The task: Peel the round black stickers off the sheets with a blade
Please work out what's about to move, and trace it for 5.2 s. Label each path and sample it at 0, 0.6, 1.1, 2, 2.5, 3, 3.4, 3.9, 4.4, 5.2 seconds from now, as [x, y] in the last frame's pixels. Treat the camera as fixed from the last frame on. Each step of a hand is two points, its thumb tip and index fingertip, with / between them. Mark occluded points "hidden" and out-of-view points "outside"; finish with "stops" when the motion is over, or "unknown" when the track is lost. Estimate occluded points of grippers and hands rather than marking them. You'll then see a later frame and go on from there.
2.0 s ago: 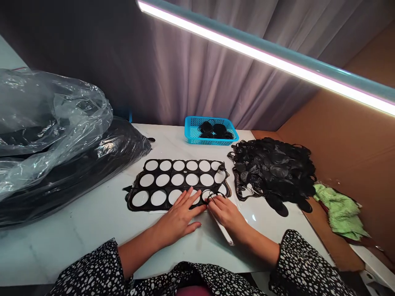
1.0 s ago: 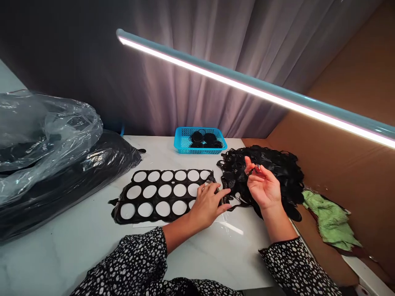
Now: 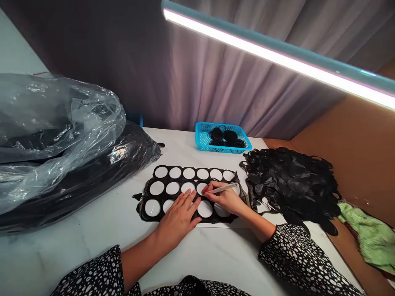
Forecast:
white-handled craft blade: [221, 189] [218, 209] [236, 160] [215, 174] [226, 158] [254, 168] [228, 197] [223, 211] [245, 166] [209, 210]
bunch of thin black rings: [207, 191] [207, 190] [220, 162] [204, 172] [217, 156] [228, 166] [213, 192] [210, 198] [233, 164] [195, 204]
left hand: [201, 217]/[202, 199] [201, 217]/[202, 200] [203, 207]/[204, 192] [199, 197]/[200, 181] [200, 198]/[200, 183] [200, 194]/[200, 180] [199, 234]/[202, 215] [200, 233]/[203, 214] [199, 237]/[204, 218] [189, 239]/[189, 222]
right hand: [205, 194]/[210, 196] [204, 200]/[203, 203] [220, 162]/[224, 166] [203, 177]/[207, 180] [220, 156]/[220, 159] [233, 160]/[237, 158] [212, 202]/[219, 205] [206, 211]/[209, 214] [234, 164]/[237, 169] [192, 218]/[196, 220]

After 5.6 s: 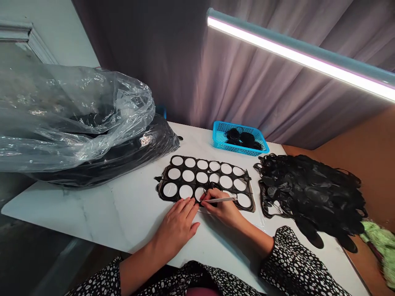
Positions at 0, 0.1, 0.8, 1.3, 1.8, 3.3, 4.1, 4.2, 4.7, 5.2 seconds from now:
white-handled craft blade: [220, 200] [220, 201] [244, 162] [219, 179] [218, 181] [219, 168] [240, 150] [247, 149] [250, 152] [207, 160]
bunch of thin black rings: [207, 191] [207, 191] [230, 160] [202, 178] [202, 178] [204, 166] [228, 148] [230, 150] [229, 155] [192, 164]
left hand: [197, 220]/[199, 205] [197, 221]/[199, 205] [194, 220]/[199, 206] [201, 201]/[202, 188] [200, 200]/[202, 188] [201, 188]/[203, 175] [200, 188]/[202, 176] [200, 188]/[203, 176] [198, 187]/[199, 172] [195, 188]/[192, 174]
right hand: [203, 202]/[207, 205] [203, 202]/[207, 204] [228, 158]/[232, 163] [204, 183]/[209, 186] [204, 183]/[208, 186] [205, 170]/[211, 173] [230, 148]/[231, 153] [232, 146]/[234, 151] [229, 151]/[232, 153] [192, 166]/[197, 167]

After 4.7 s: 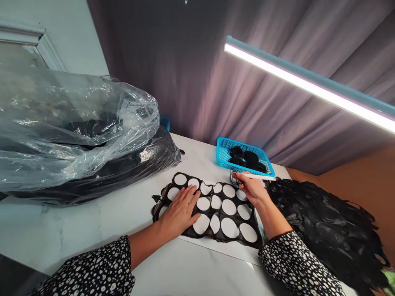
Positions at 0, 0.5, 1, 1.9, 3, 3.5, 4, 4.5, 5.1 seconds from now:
white-handled craft blade: [259, 177] [213, 182] [209, 190] [205, 161] [193, 184] [202, 172] [230, 173] [209, 198] [208, 198]
bunch of thin black rings: [236, 178] [196, 185] [195, 185] [191, 168] [178, 181] [190, 167] [204, 176] [189, 197] [184, 209]
left hand: [200, 212]/[202, 194] [196, 213]/[194, 195] [196, 214]/[194, 195] [186, 204]/[185, 190] [181, 206]/[181, 191] [180, 205]/[182, 193] [180, 202]/[179, 187] [183, 231]/[188, 215] [189, 221]/[190, 183]
right hand: [236, 173]/[239, 175] [196, 187]/[201, 188] [195, 192]/[198, 194] [191, 166]/[196, 168] [180, 187]/[184, 189] [196, 166]/[197, 170] [211, 172]/[216, 173] [190, 203]/[197, 205] [193, 210]/[198, 208]

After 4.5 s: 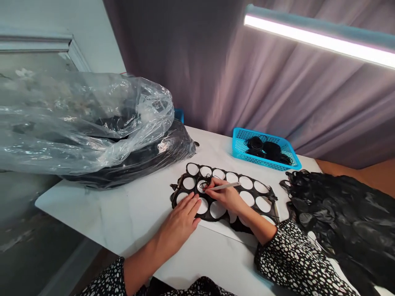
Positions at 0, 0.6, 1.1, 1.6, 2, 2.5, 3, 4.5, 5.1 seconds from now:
white-handled craft blade: [224, 187] [224, 185] [235, 176] [222, 191] [231, 172] [204, 182] [204, 188] [219, 202] [243, 175]
bunch of thin black rings: [204, 185] [199, 195] hidden hidden hidden hidden hidden hidden hidden
left hand: [199, 216]/[203, 202] [204, 206]/[205, 171] [202, 200]/[206, 189] [201, 214]/[204, 197] [201, 214]/[204, 199] [195, 212]/[190, 196] [193, 213]/[190, 198] [201, 228]/[200, 210] [198, 226]/[200, 210]
right hand: [205, 190]/[212, 192] [209, 195]/[213, 195] [215, 179]/[222, 183] [204, 194]/[208, 196] [222, 168]/[222, 172] [190, 190]/[195, 192] [191, 192]/[192, 194] [203, 205]/[205, 208] [233, 168]/[233, 174]

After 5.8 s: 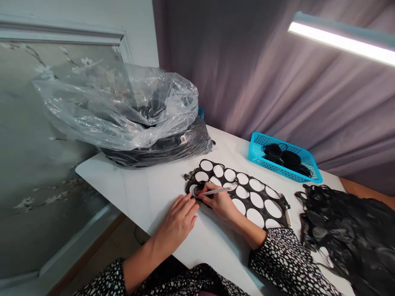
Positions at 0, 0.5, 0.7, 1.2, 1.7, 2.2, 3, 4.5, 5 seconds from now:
white-handled craft blade: [215, 191] [214, 190] [214, 191] [210, 203] [296, 167] [324, 192] [360, 199] [308, 237] [330, 211]
black sheet with round holes: [238, 193] [238, 194] [238, 194] [238, 194] [232, 195] [230, 186] stops
bunch of thin black rings: hidden hidden hidden hidden hidden [284, 199] [304, 187] [292, 195] [286, 185]
left hand: [194, 214]/[202, 207] [195, 215]/[200, 205] [195, 216]/[200, 208] [194, 216]/[199, 211] [195, 207]/[200, 202] [275, 205]/[285, 175] [298, 192]/[301, 171] [302, 213]/[336, 196] [290, 173]/[288, 155]
right hand: [200, 195]/[205, 198] [199, 194]/[205, 198] [199, 195]/[203, 198] [200, 197]/[200, 203] [269, 160]/[272, 166] [297, 192]/[294, 195] [331, 199]/[325, 202] [287, 201]/[274, 193] [309, 212]/[303, 213]

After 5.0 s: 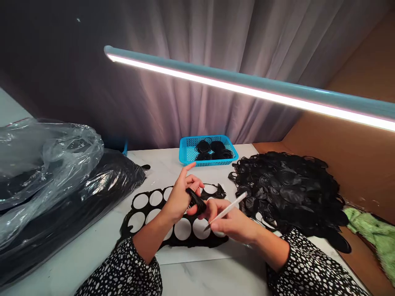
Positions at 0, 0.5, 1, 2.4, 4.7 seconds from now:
white-handled craft blade: [228, 210] [232, 189] [223, 139] [211, 144] hidden
black sheet with round holes: [175, 216] [175, 216] [176, 215] [180, 234] hidden
bunch of thin black rings: [197, 200] [202, 193] [211, 149] [200, 151] [198, 160]
left hand: [201, 183]/[197, 164] [207, 197]/[208, 180] [171, 216]/[175, 203] outside/[149, 292] outside
right hand: [210, 227]/[216, 223] [217, 192]/[221, 193] [210, 149]/[213, 149] [204, 153]/[208, 152] unknown

